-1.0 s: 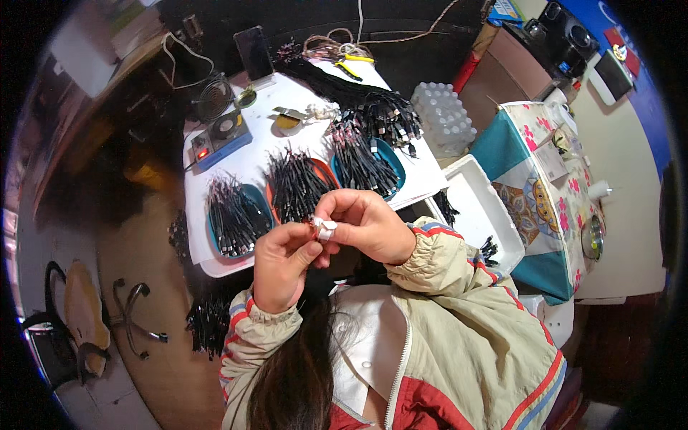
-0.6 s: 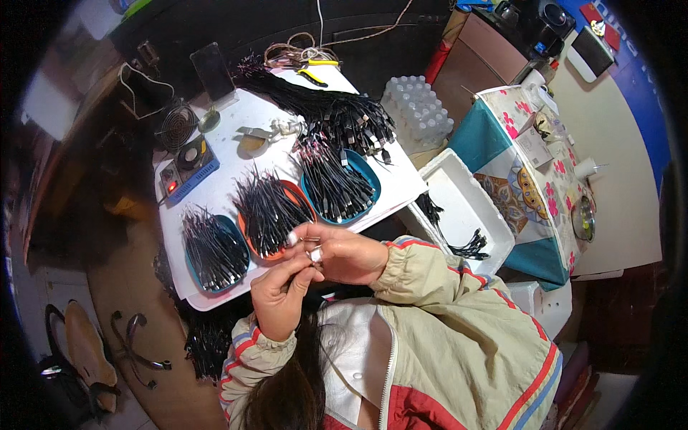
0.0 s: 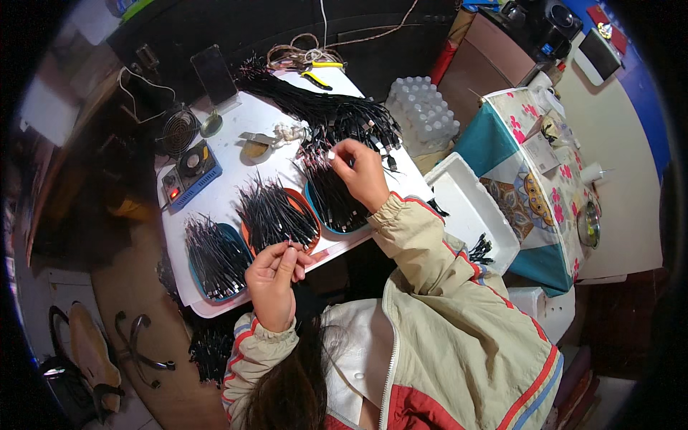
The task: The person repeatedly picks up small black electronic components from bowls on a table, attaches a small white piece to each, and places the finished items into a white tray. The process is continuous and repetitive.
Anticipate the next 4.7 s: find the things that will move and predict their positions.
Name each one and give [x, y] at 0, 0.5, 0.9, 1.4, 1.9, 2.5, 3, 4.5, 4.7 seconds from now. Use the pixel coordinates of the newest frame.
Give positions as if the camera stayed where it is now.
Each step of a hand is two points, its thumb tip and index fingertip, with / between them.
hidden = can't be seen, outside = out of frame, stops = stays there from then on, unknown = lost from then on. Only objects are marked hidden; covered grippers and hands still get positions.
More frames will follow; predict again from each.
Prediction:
bunch of black cables with stripped ends: [292, 247] [296, 244] [302, 255] [301, 251] [311, 257] [281, 245] [256, 227] [320, 323] [322, 320]
short black cable: [337, 172] [308, 251] [310, 262] hidden hidden hidden hidden hidden hidden
long black USB cable: hidden hidden hidden hidden hidden [312, 102] [285, 91] hidden hidden
left hand: [290, 251]/[296, 244] [288, 240]/[293, 225] [295, 251]/[298, 237] [299, 256]/[305, 244] [311, 263]/[319, 260] [280, 245]/[291, 250] [231, 216]/[247, 209] [321, 329]/[325, 312] [321, 326]/[329, 314]
right hand: [333, 156]/[335, 154] [316, 252]/[316, 245] [318, 253]/[318, 244] [311, 248]/[308, 244] [314, 246]/[307, 249] [310, 102]/[318, 95] [321, 141]/[329, 145] [340, 319]/[332, 313] [347, 317]/[339, 310]

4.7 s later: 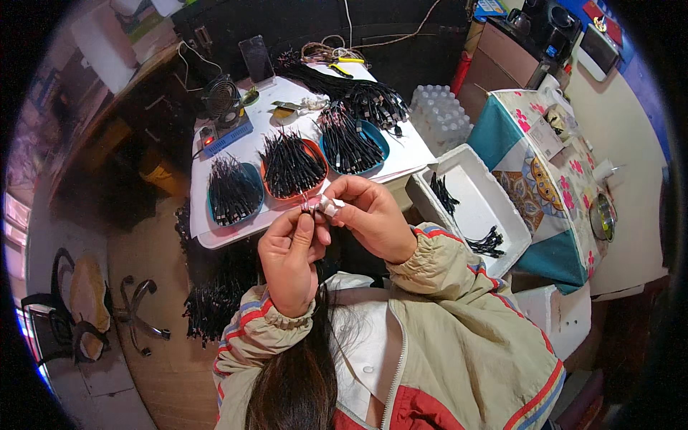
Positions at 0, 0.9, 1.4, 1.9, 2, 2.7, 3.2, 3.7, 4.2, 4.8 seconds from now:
bunch of black cables with stripped ends: [308, 211] [325, 230] [330, 238] [329, 230] [331, 230] [341, 244] [341, 245] [342, 245] [336, 264] [329, 264]
left hand: [306, 218]/[316, 210] [322, 233]/[335, 236] [328, 246]/[340, 246] [328, 238]/[338, 241] [327, 237]/[336, 242] [335, 249]/[342, 256] [336, 259]/[338, 250] [337, 257]/[338, 250] [332, 270]/[334, 260] [326, 268]/[332, 263]
right hand: [331, 208]/[325, 203] [335, 217]/[324, 217] [333, 225]/[327, 227] [335, 214]/[327, 211] [341, 197]/[340, 204] [361, 245]/[347, 221] [353, 246]/[354, 235] [359, 249]/[355, 232] [361, 254]/[357, 244] [365, 230]/[359, 219]

